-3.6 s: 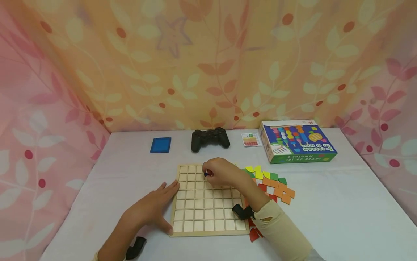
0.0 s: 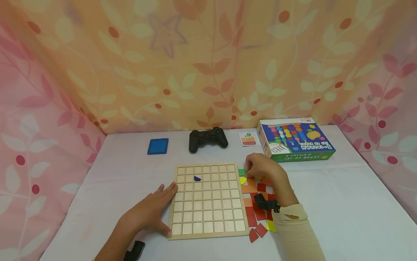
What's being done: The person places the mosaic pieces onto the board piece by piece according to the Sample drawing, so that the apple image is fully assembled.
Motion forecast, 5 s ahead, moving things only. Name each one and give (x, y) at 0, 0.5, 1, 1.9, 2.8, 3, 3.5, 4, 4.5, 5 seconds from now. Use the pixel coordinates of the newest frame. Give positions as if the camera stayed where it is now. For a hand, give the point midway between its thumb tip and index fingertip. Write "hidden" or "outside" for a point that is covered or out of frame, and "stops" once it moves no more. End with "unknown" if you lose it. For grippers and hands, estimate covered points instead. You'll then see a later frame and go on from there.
green quarter-circle piece: (248, 173) (245, 163) (224, 163) (205, 170) stops
right hand: (246, 175) (240, 164) (222, 162) (203, 171) (218, 171) (236, 169) (269, 177) stops

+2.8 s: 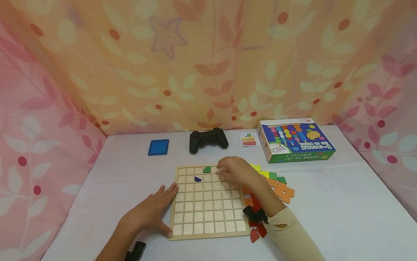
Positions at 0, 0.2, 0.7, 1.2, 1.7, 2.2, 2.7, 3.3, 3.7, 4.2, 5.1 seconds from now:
green square piece: (273, 175) (273, 175) (273, 175) (273, 176) (272, 176) (270, 175) (252, 167) (216, 169) stops
right hand: (218, 171) (237, 170) (270, 177) (269, 178) (270, 178) (269, 178) (251, 168) (214, 167) (211, 169) (210, 170) (210, 173)

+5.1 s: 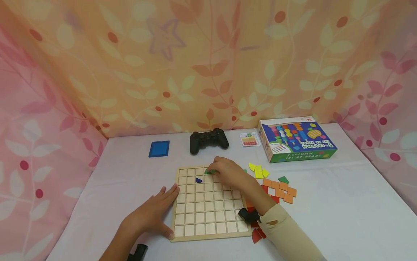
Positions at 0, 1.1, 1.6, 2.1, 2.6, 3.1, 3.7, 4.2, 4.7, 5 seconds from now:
green square piece: (245, 171) (245, 171) (244, 173) (241, 174) (218, 175) (209, 179) stops
right hand: (211, 174) (248, 172) (244, 174) (241, 173) (218, 173) (209, 177) (212, 184) (205, 180) (220, 177) (259, 178)

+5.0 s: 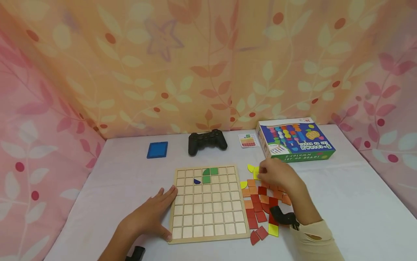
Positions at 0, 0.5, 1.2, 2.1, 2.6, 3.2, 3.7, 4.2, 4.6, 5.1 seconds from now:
green quarter-circle piece: hidden hidden hidden (259, 172) (223, 177) (213, 179) stops
right hand: (258, 179) (280, 184) (277, 180) (255, 175) (222, 180) (212, 182) (211, 182) (238, 168) (248, 169) (249, 168)

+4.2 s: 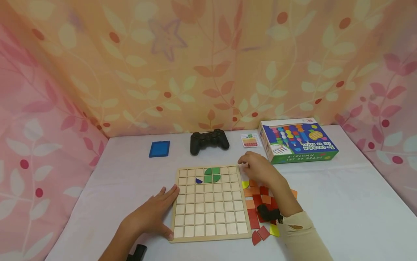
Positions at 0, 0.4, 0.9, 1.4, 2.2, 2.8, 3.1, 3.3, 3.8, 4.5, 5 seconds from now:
yellow quarter-circle piece: (252, 168) (252, 168) (253, 166) (237, 164) (188, 184) (181, 191) stops
yellow square piece: (259, 176) (259, 176) (259, 176) (259, 176) (259, 176) (259, 176) (259, 176) (259, 176) (258, 176) (256, 173) (225, 175)
right hand: (240, 168) (250, 169) (251, 168) (237, 162) (186, 183) (180, 188) (182, 189) (197, 180) (255, 179) (253, 176) (224, 179)

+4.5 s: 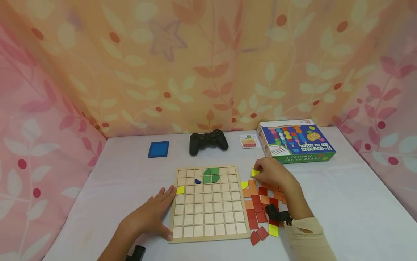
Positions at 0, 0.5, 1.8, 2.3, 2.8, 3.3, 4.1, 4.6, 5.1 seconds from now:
yellow square piece: (255, 173) (224, 176) (189, 189) stops
yellow quarter-circle piece: (257, 168) (257, 168) (257, 168) (257, 168) (257, 166) (252, 170) (231, 175) (202, 187) (196, 189)
right hand: (252, 177) (223, 179) (192, 192) (221, 182) (256, 169) (251, 172) (227, 177) (201, 189) (194, 193)

